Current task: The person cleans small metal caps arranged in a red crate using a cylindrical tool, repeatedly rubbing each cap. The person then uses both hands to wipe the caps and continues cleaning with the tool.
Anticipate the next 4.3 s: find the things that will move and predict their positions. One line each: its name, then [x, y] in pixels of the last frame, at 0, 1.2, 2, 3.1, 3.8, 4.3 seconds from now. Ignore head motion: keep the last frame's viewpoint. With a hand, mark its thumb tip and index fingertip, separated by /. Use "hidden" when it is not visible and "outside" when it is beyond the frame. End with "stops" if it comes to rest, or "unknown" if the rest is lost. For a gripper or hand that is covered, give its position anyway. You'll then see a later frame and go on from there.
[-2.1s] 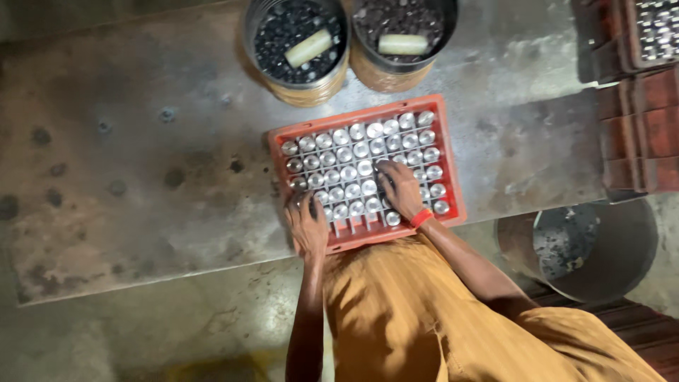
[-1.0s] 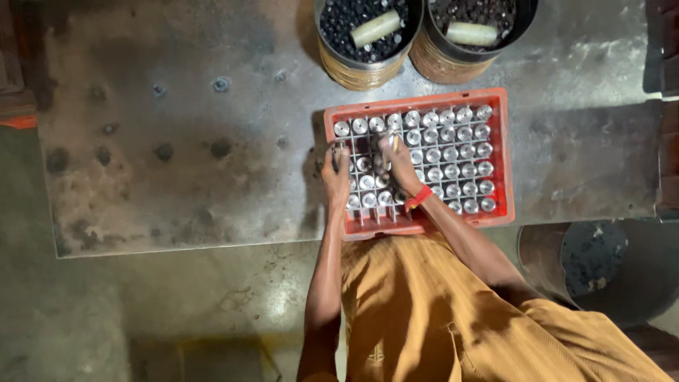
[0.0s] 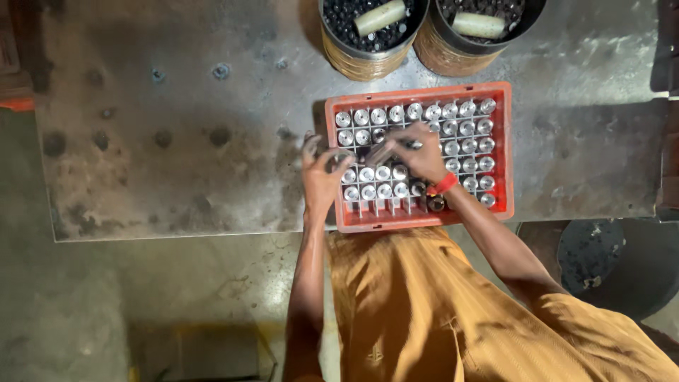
silver metal caps: hidden hidden hidden [337, 218] [354, 196] hidden
left hand: [345, 161]/[337, 151] [348, 182]/[340, 173] [358, 205]/[345, 193] [339, 216]/[343, 217] [359, 208]/[355, 192] [375, 169]/[367, 162]
right hand: [389, 148]/[388, 140] [387, 171]/[388, 165] [375, 199]/[376, 190] [391, 187]/[381, 192] [386, 207]/[376, 193] [405, 148]/[406, 139]

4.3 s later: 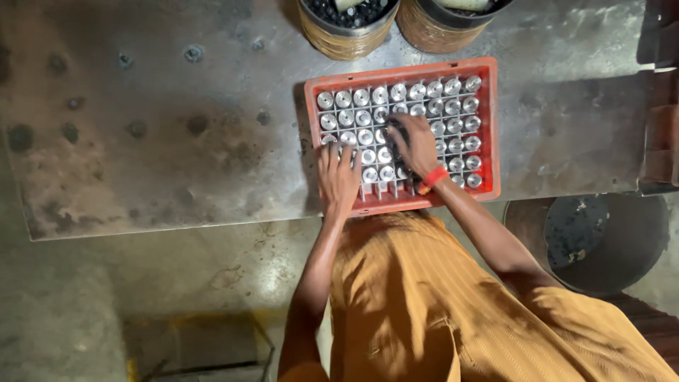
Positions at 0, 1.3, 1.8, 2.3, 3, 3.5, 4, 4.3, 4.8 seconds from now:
silver metal caps: hidden hidden [361, 152] [364, 138] [364, 138] [364, 138] [364, 138] [364, 138] hidden
silver metal caps: hidden hidden hidden hidden [393, 164] [402, 153] [402, 153] [402, 153] hidden
left hand: [360, 152]/[352, 145] [370, 138]/[357, 132] [365, 146]/[359, 135] [367, 164]/[357, 152] [370, 172]/[360, 156] [373, 180]/[361, 168] [358, 169]/[360, 171] [370, 192]/[372, 177] [396, 126]/[386, 114]
right hand: [390, 130]/[391, 119] [382, 140]/[380, 128] [409, 124]/[407, 120] [385, 160]/[386, 151] [392, 173]/[396, 157] [385, 182]/[388, 164] [411, 167]/[411, 157] [395, 192]/[391, 172] [417, 121]/[428, 102]

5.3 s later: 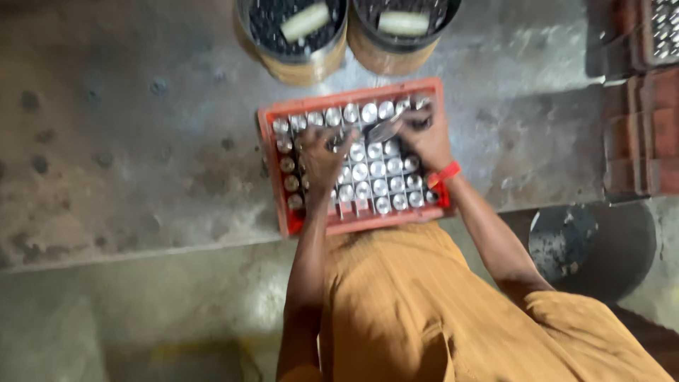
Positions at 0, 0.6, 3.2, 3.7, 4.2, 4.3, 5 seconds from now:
red crate of metal caps: [356, 156] [356, 156] [398, 148] [391, 148] [360, 149] [349, 161] [364, 151]
left hand: [351, 133]/[343, 129] [350, 152]/[351, 139] unknown
right hand: [395, 126]/[409, 104] [384, 150]/[388, 131] [394, 141]/[402, 150] [394, 144]/[402, 152] [409, 143]/[410, 150] [410, 147]/[413, 146] [427, 163]/[444, 150]

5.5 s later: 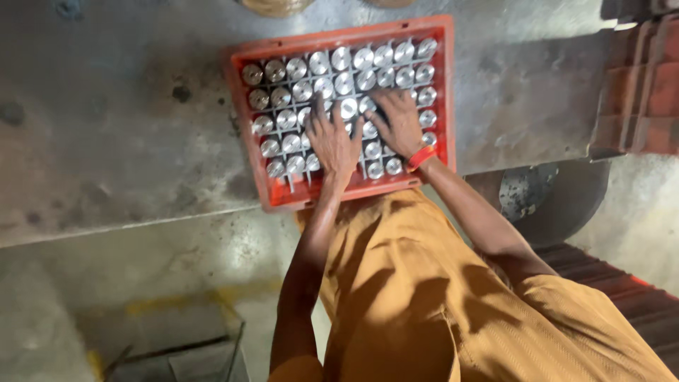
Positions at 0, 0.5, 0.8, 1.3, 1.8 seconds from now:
silver metal caps: hidden [363, 102] [388, 107] [367, 103] [367, 101]
left hand: [361, 118]/[336, 98] [352, 100]/[337, 90] [331, 108]/[322, 100] [348, 130]/[352, 111] [358, 136]/[338, 121]
right hand: [368, 113]/[371, 94] [355, 110]/[359, 99] [410, 98]/[414, 86] [375, 122]/[380, 99] [370, 141]/[371, 123]

